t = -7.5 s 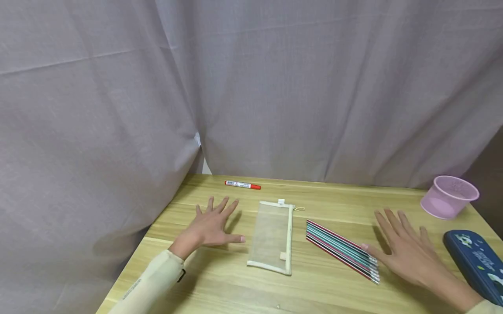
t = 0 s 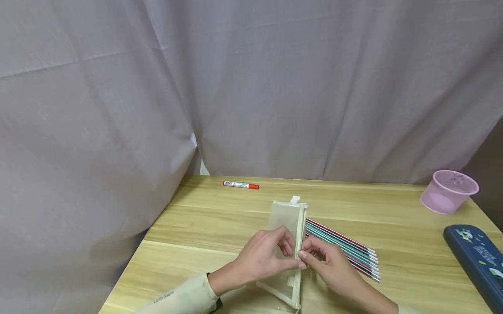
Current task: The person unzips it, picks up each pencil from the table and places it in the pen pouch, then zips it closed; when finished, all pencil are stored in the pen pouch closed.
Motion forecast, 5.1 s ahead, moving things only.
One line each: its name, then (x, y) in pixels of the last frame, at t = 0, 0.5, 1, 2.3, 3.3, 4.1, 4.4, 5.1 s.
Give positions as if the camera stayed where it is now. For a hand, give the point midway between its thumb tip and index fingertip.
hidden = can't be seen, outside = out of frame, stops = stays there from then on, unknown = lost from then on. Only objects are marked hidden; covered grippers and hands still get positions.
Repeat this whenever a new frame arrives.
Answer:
cream mesh zipper pen pouch: (286, 254) (293, 257) (292, 259) (283, 264) (263, 273) (261, 271) (260, 270) (264, 259)
left hand: (306, 256) (307, 252) (303, 249) (276, 248) (284, 261) (281, 259) (279, 256) (279, 244)
right hand: (307, 253) (307, 256) (308, 256) (316, 261) (346, 226) stops

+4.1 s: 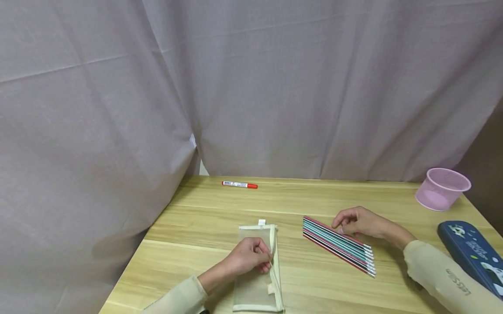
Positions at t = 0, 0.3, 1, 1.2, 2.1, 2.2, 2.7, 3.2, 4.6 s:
cream mesh zipper pen pouch: (259, 268) (259, 267) (262, 256) (262, 253) (272, 251) (274, 250) stops
red striped pencil: (336, 231) (338, 230) (338, 227) (340, 226) (300, 220) (295, 225) (288, 236) (284, 240) hidden
left hand: (279, 256) (277, 253) (277, 242) (276, 240) (282, 233) (283, 233) (287, 231) stops
right hand: (344, 228) (345, 229) (343, 227) (345, 223) (308, 216) (303, 220) (294, 233) (290, 235) (334, 215)

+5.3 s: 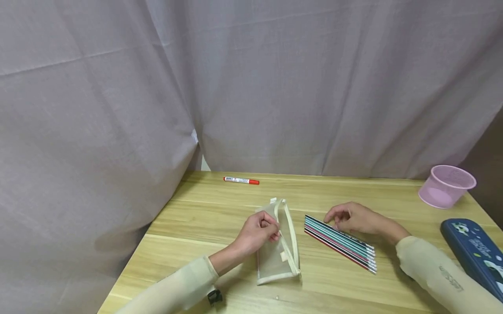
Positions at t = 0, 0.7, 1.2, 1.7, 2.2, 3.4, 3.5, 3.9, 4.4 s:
black striped pencil: (339, 231) (340, 218) (315, 213) (297, 226) (292, 233) hidden hidden hidden hidden
right hand: (337, 223) (337, 214) (322, 201) (304, 216) (299, 223) (304, 222) (311, 220) (332, 213) (341, 221)

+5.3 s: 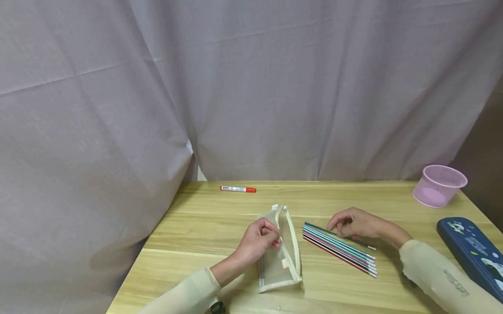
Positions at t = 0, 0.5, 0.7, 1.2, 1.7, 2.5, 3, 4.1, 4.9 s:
black striped pencil: (340, 235) (340, 234) (339, 233) (326, 219) (305, 216) (291, 239) (288, 242) hidden hidden
right hand: (342, 232) (339, 231) (340, 229) (328, 213) (311, 208) (297, 234) (295, 234) (331, 223) (335, 233)

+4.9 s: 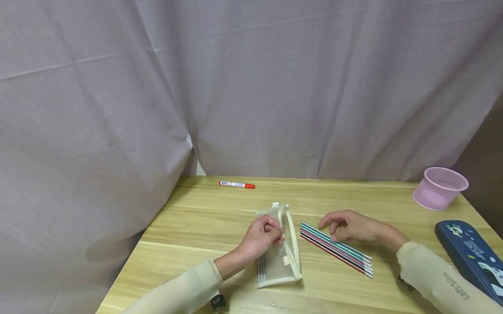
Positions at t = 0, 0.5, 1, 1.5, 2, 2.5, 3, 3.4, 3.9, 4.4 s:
teal striped pencil: (336, 240) (336, 240) (336, 240) (336, 239) (328, 221) (310, 212) (294, 230) (289, 237) (285, 241) (283, 244)
right hand: (333, 232) (333, 234) (336, 232) (332, 231) (329, 216) (316, 202) (299, 220) (295, 230) stops

